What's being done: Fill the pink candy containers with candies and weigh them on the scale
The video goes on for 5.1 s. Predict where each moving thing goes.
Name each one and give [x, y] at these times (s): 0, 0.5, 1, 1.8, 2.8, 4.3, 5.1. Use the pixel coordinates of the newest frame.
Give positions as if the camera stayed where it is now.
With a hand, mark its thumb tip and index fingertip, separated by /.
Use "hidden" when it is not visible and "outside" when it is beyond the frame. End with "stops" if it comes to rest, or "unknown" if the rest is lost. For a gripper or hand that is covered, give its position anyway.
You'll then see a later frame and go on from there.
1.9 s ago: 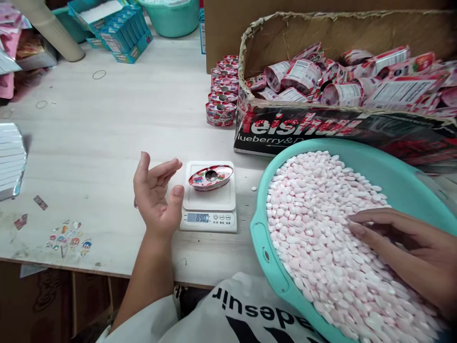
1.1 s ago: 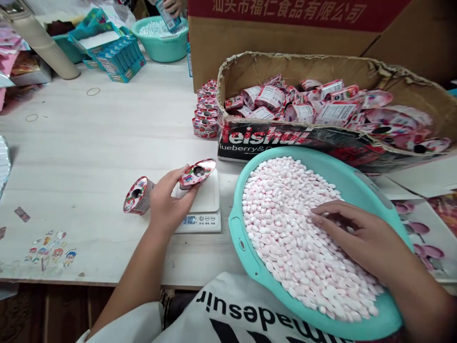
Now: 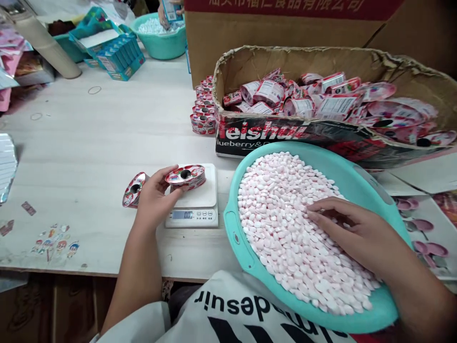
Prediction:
left hand: [188, 188]/[178, 167] [168, 184]/[158, 162] [173, 188]/[158, 162] [164, 184]/[153, 165] [165, 188]/[159, 174] [154, 183]/[153, 177] [286, 213]/[294, 207]
right hand: [308, 213]/[306, 211] [304, 214]/[305, 211] [302, 215]/[304, 210] [313, 209]/[315, 207] [183, 179]/[182, 181] [285, 193]/[280, 195] [292, 217]/[281, 212]

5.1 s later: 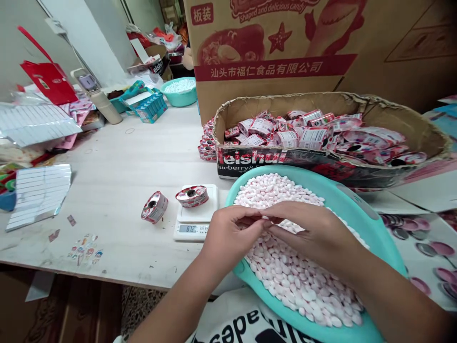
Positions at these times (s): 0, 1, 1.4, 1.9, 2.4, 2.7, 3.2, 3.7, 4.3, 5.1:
pink oval candy container: [192, 196] [192, 196] [192, 196] [192, 196] [192, 196] [192, 196] [206, 185] [230, 192] [230, 196] [189, 196]
left hand: [266, 222]/[271, 216] [186, 191]/[185, 188] [190, 192]/[193, 188] [117, 215]/[111, 208] [117, 221]/[114, 216] [154, 216]/[140, 201] [207, 191]/[206, 178] [220, 197]/[235, 184] [221, 198]/[236, 189] [190, 203]/[176, 183]
right hand: [269, 223]/[259, 219] [274, 217]/[259, 205] [276, 212]/[264, 205] [266, 227]/[257, 211] unknown

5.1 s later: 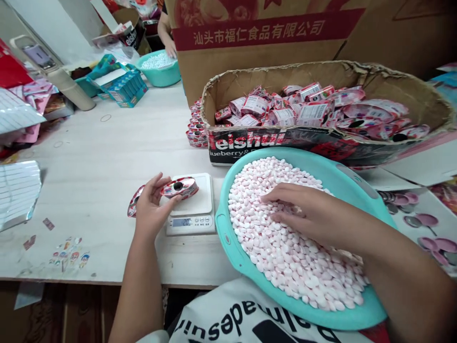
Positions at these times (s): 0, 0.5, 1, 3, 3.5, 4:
pink oval candy container: [179, 189] [180, 190] [180, 190] [180, 190] [180, 188] [179, 153]
left hand: [181, 196]/[163, 175] [153, 196]/[148, 176] [152, 200]/[147, 177] [115, 196]/[99, 194] [180, 198]/[156, 174] [180, 156]/[178, 146]
right hand: [272, 212]/[261, 205] [264, 201]/[267, 199] [271, 197]/[275, 193] unknown

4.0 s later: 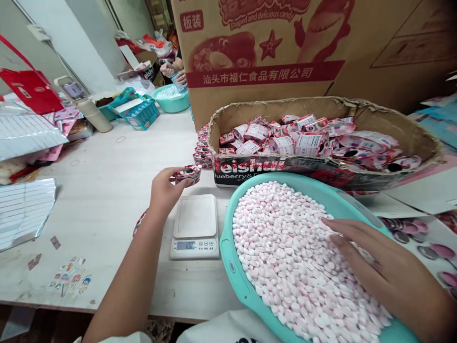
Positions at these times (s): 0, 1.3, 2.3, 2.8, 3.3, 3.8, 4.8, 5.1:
pink oval candy container: [186, 175] [200, 167] stops
pink oval candy container: [140, 224] [150, 221] [186, 209] stops
left hand: [187, 178]/[185, 169] [162, 211]/[143, 200] [132, 212]/[136, 214] [128, 213]/[119, 210] [141, 214]/[136, 208] [151, 214]/[149, 207] [150, 214]/[151, 209] [145, 213]/[146, 209]
right hand: [336, 240]/[323, 227] [332, 240]/[320, 224] [313, 251]/[307, 233] unknown

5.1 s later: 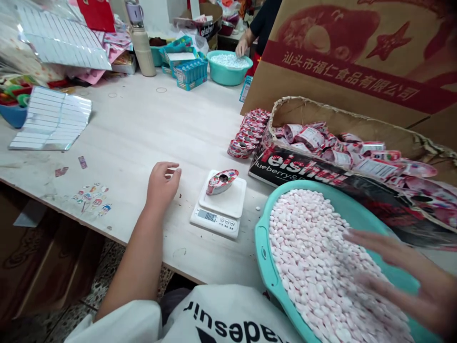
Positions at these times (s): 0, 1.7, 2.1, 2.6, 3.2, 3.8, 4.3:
pink oval candy container: hidden hidden [368, 195] [325, 206] [315, 206] [334, 236] [333, 234]
handful of pale pink candies: hidden hidden hidden hidden hidden [407, 237] [393, 228]
right hand: [360, 270]/[344, 237] [346, 310]/[336, 225] [345, 281]/[341, 217] [333, 277]/[327, 226] [331, 284]/[323, 244] [410, 216]/[392, 215] [428, 203]/[406, 198]

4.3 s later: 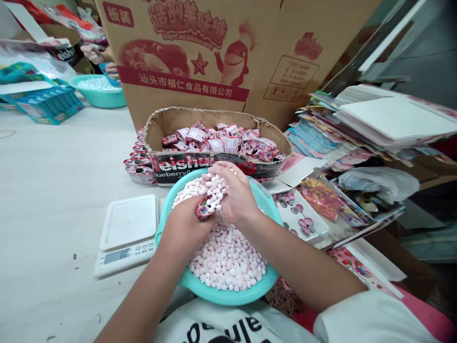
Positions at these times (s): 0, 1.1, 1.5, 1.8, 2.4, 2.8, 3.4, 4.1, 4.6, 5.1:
pink oval candy container: [206, 207] [207, 207] [206, 208] [204, 211] [202, 207] [206, 208] [210, 214] [203, 207] [109, 212] [120, 212]
left hand: [210, 213]/[211, 213] [211, 210]/[213, 189] [212, 209]/[207, 183] [209, 212]/[208, 185] [206, 210]/[207, 185] [213, 209]/[212, 190] [216, 214]/[220, 194] [215, 210]/[213, 191] [127, 212]/[104, 194] [3, 224]/outside
right hand: [213, 166]/[218, 165] [218, 168]/[205, 174] [219, 197]/[207, 198] [216, 198]/[206, 196] [211, 205]/[204, 204] [211, 200]/[226, 198] [219, 187]/[214, 190] [219, 190]/[218, 189] [224, 185]/[223, 182] [205, 223]/[205, 205]

